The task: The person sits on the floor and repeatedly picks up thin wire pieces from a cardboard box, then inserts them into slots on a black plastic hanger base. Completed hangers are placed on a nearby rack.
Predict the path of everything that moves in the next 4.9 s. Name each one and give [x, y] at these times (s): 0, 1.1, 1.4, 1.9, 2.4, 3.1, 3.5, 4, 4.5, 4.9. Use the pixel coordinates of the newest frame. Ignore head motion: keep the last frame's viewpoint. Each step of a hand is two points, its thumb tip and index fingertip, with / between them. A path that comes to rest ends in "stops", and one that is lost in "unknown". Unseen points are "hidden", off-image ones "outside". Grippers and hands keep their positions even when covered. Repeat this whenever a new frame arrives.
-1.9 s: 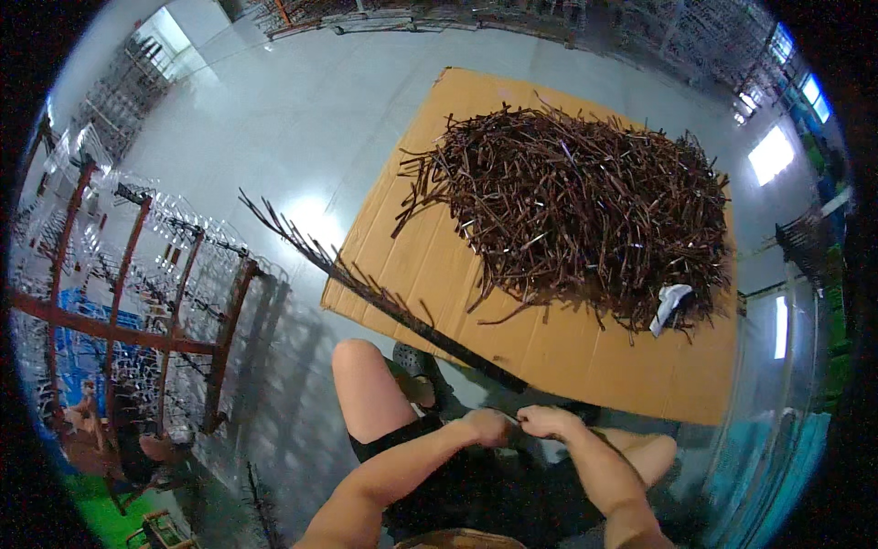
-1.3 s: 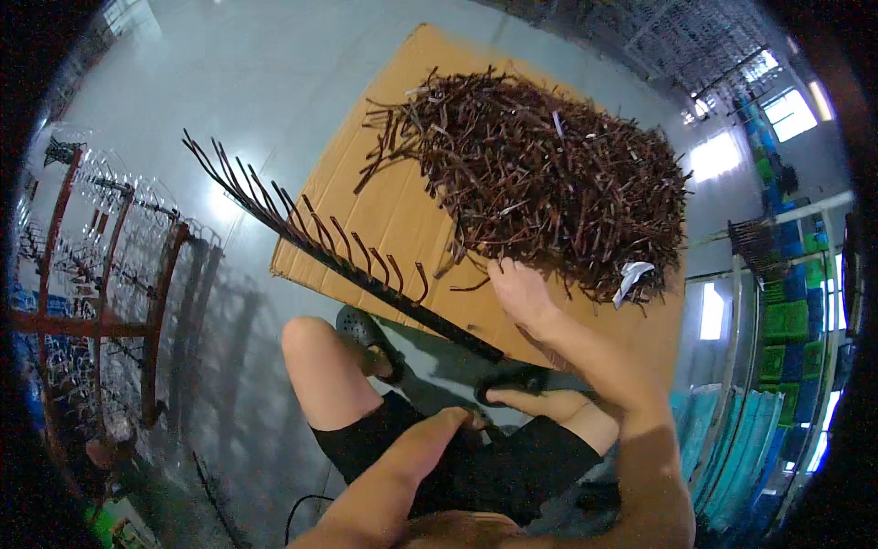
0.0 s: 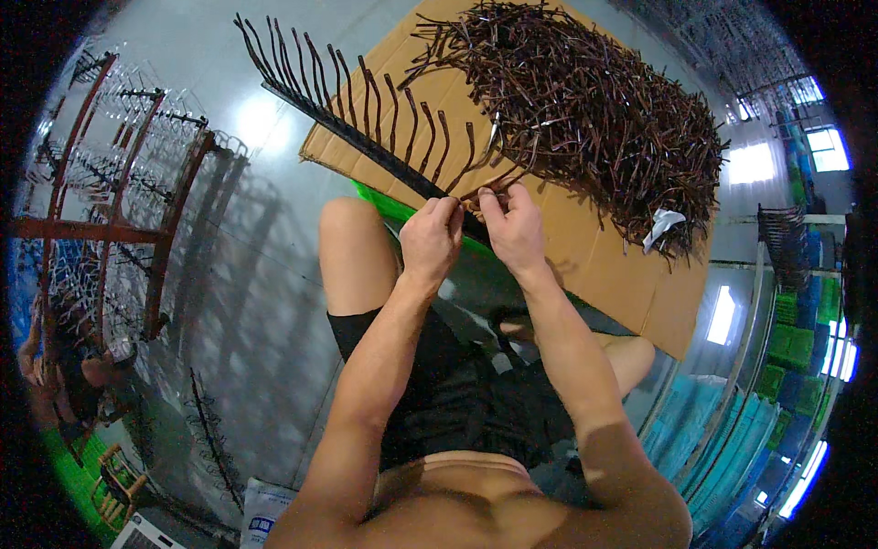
black slotted hanger bar: [373, 151] [378, 156] [374, 152] [360, 142] [356, 131] [361, 132] [360, 135] stops
thin curved brown piece: [501, 178] [517, 184] [492, 194] [473, 186] [488, 178] [487, 162] [470, 165] [469, 166] [470, 167] [473, 174]
thin curved brown piece: hidden hidden hidden hidden [485, 121] [508, 163] [506, 177] [498, 178] [485, 191] [508, 197]
left hand: [460, 208]/[455, 205] [469, 221]/[464, 216] [467, 224]/[462, 221] [453, 210]/[445, 206] [475, 211]/[468, 201] [470, 207]/[460, 198] [461, 205]/[456, 200] [459, 207]/[455, 201] [460, 208]/[454, 204] [475, 218]/[469, 212]
right hand: [485, 191]/[490, 194] [487, 205]/[489, 200] [473, 212]/[478, 205] [493, 140]/[492, 137] [499, 137]/[496, 132] [497, 163]/[496, 164] [483, 185]/[484, 183] [477, 194]/[477, 189] [472, 199]/[471, 194] [499, 196]/[499, 194]

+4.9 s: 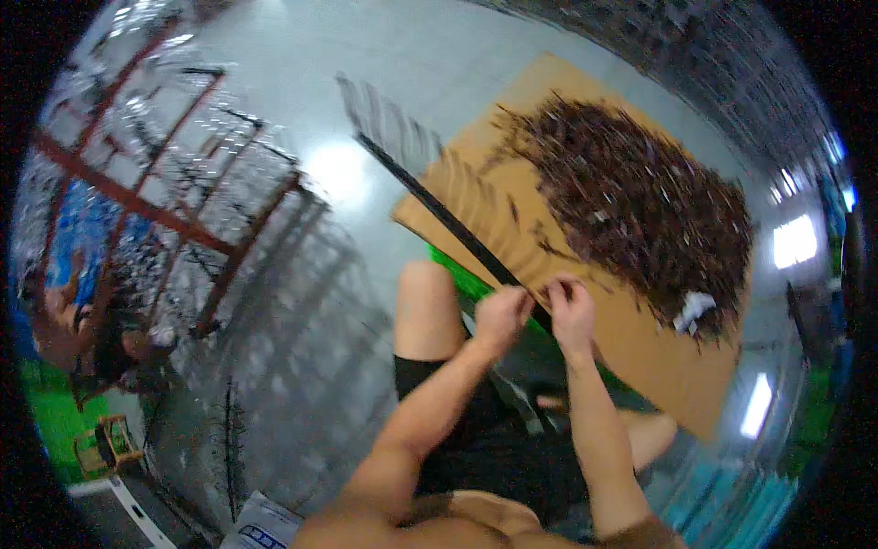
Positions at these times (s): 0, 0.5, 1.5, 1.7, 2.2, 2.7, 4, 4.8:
thin curved brown piece: [560, 284] [565, 281] [566, 287] [578, 290] [577, 281] [553, 283] [548, 279] [544, 268]
thin curved brown piece: hidden hidden hidden hidden hidden hidden [576, 258] [579, 294]
right hand: [553, 283]/[553, 281] [539, 289]/[545, 287] [560, 303]/[561, 303] [564, 293]/[563, 291] [543, 296]/[549, 297] [545, 210]/[548, 199] [573, 262]/[575, 261] [542, 295]/[541, 291]

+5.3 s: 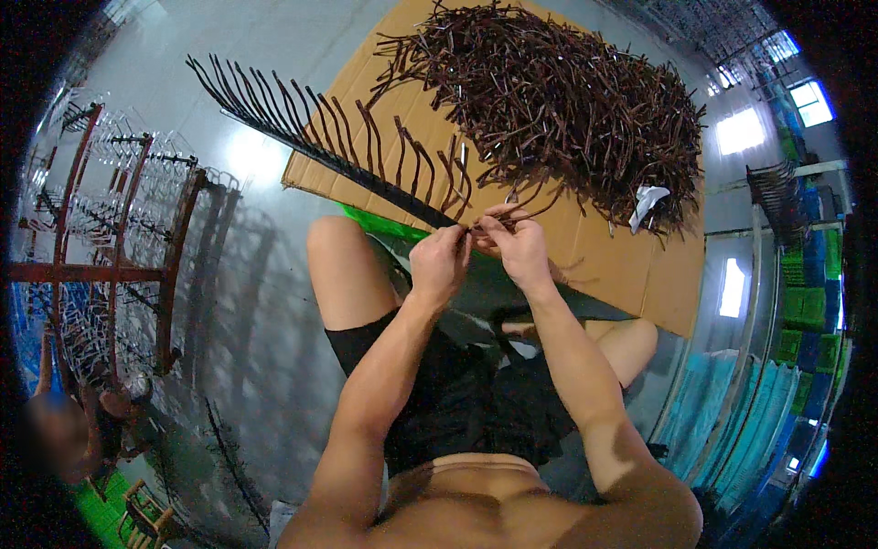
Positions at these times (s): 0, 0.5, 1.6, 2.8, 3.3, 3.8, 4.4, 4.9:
black slotted hanger bar: [340, 167] [351, 170] [560, 213] [768, 277] [752, 218] [770, 207] stops
thin curved brown piece: [524, 213] [497, 212] hidden hidden hidden hidden hidden hidden
left hand: [471, 237]/[463, 229] [463, 238]/[461, 233] [398, 241]/[387, 228] [731, 255]/[723, 243] [599, 306]/[589, 309] [476, 351]/[474, 355] [511, 355]/[501, 347] [496, 330]/[488, 326]
right hand: [486, 218]/[482, 216] [467, 227]/[464, 225] [579, 237]/[570, 226] [749, 265]/[746, 265] [744, 214]/[750, 221] [745, 230]/[745, 225] [672, 518]/[680, 523] [691, 498]/[711, 497]

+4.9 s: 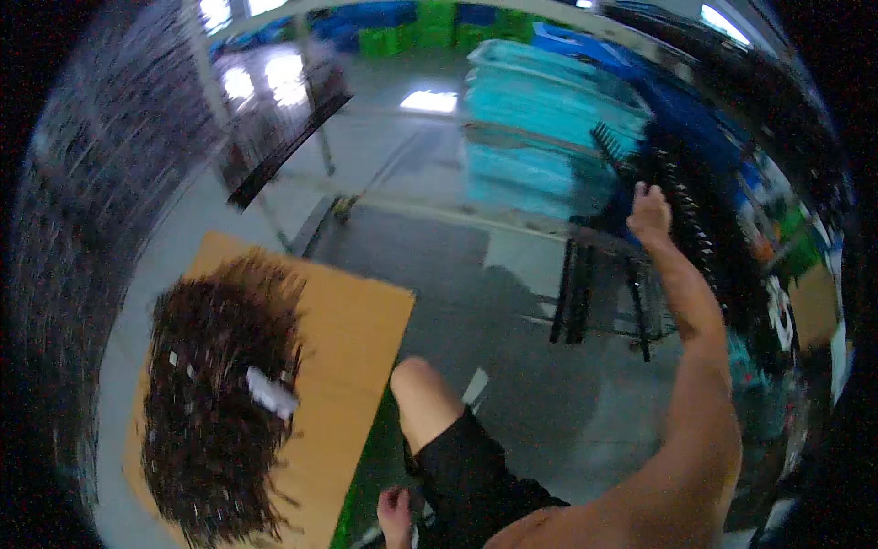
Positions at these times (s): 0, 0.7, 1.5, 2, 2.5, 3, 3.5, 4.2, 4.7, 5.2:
black slotted hanger bar: [639, 195] [323, 529] [315, 541] [304, 532] [296, 539] [298, 538] [296, 543] [299, 530] [297, 536] [296, 539]
thin curved brown piece: hidden hidden [275, 531] outside outside outside outside outside stops
left hand: [403, 491]/[402, 492] outside outside outside outside outside outside outside outside outside
right hand: [639, 216]/[642, 184] [344, 492]/[316, 507] [274, 523]/[268, 525] outside outside outside outside outside outside outside

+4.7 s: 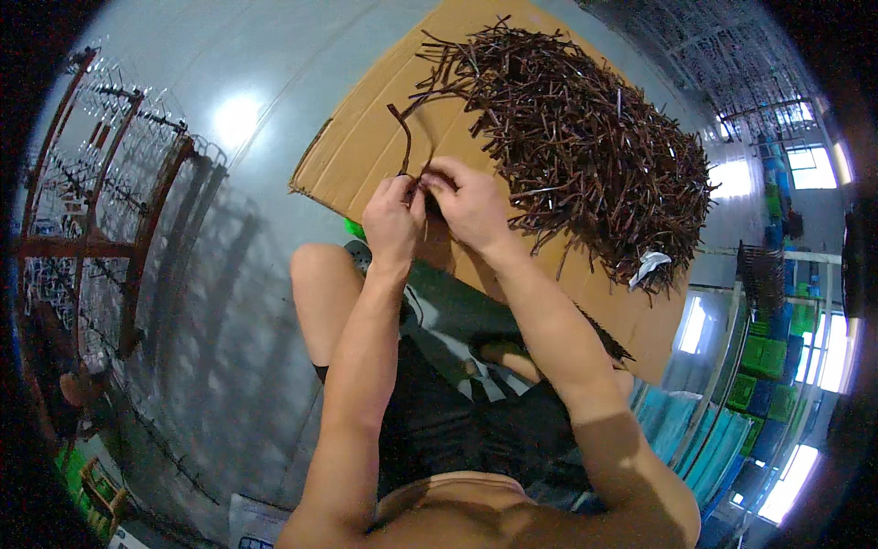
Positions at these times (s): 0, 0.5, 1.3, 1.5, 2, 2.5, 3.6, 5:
black slotted hanger bar: [525, 268] [525, 267] [506, 258] [481, 243] [475, 240] [512, 263] stops
thin curved brown piece: [407, 139] [404, 141] [398, 147] [374, 136] [376, 135] [389, 132] [386, 130] [409, 133]
thin curved brown piece: [429, 165] [460, 153] [428, 147] [403, 136] [404, 136] [417, 134] [415, 132] [436, 137]
thin curved brown piece: hidden hidden hidden [423, 100] [446, 131] [450, 168] [429, 145] [450, 150]
left hand: [421, 188]/[414, 183] [419, 187]/[411, 188] [413, 186]/[405, 184] [393, 184]/[387, 189] [409, 186]/[399, 185] [418, 189]/[412, 189] [434, 199]/[429, 197] [462, 218]/[454, 216]
right hand: [427, 177]/[430, 165] [434, 172]/[436, 170] [428, 171]/[423, 168] [425, 94]/[431, 106] [437, 152]/[449, 141] [455, 163]/[449, 162] [441, 178]/[445, 181] [549, 218]/[562, 213]

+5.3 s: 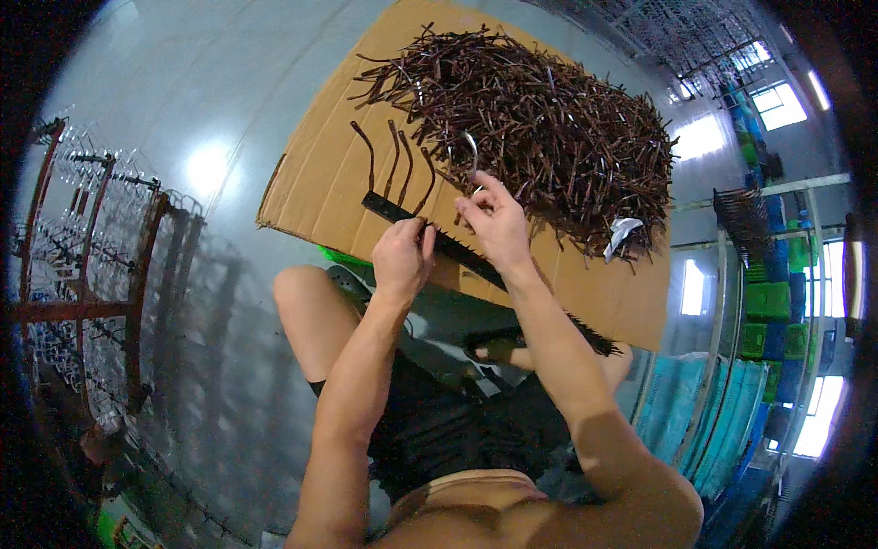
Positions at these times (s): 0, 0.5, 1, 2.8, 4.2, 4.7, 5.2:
black slotted hanger bar: [483, 268] [479, 267] [488, 272] [469, 265] [471, 270] [468, 263] [465, 261]
thin curved brown piece: [370, 154] [365, 157] [356, 160] [326, 149] [321, 147] [313, 142] [313, 142]
thin curved brown piece: [397, 155] [391, 158] [380, 161] [348, 149] [344, 151] [334, 144] [335, 145]
thin curved brown piece: [410, 165] [405, 167] [394, 169] [362, 157] [354, 157] [346, 150] [348, 150]
thin curved brown piece: [432, 178] [429, 180] [416, 182] [384, 167] [376, 166] [366, 159] [368, 158]
thin curved brown piece: [475, 162] [457, 203] [442, 196] [402, 171] [393, 170] [383, 165] [386, 164]
thin curved brown piece: hidden hidden hidden [419, 182] [407, 182] [397, 176] [399, 175]
right hand: [460, 201]/[469, 184] [445, 210]/[449, 211] [433, 209]/[437, 206] [417, 212]/[418, 196] [427, 223]/[436, 208] [528, 237]/[528, 239] [521, 229]/[516, 219]

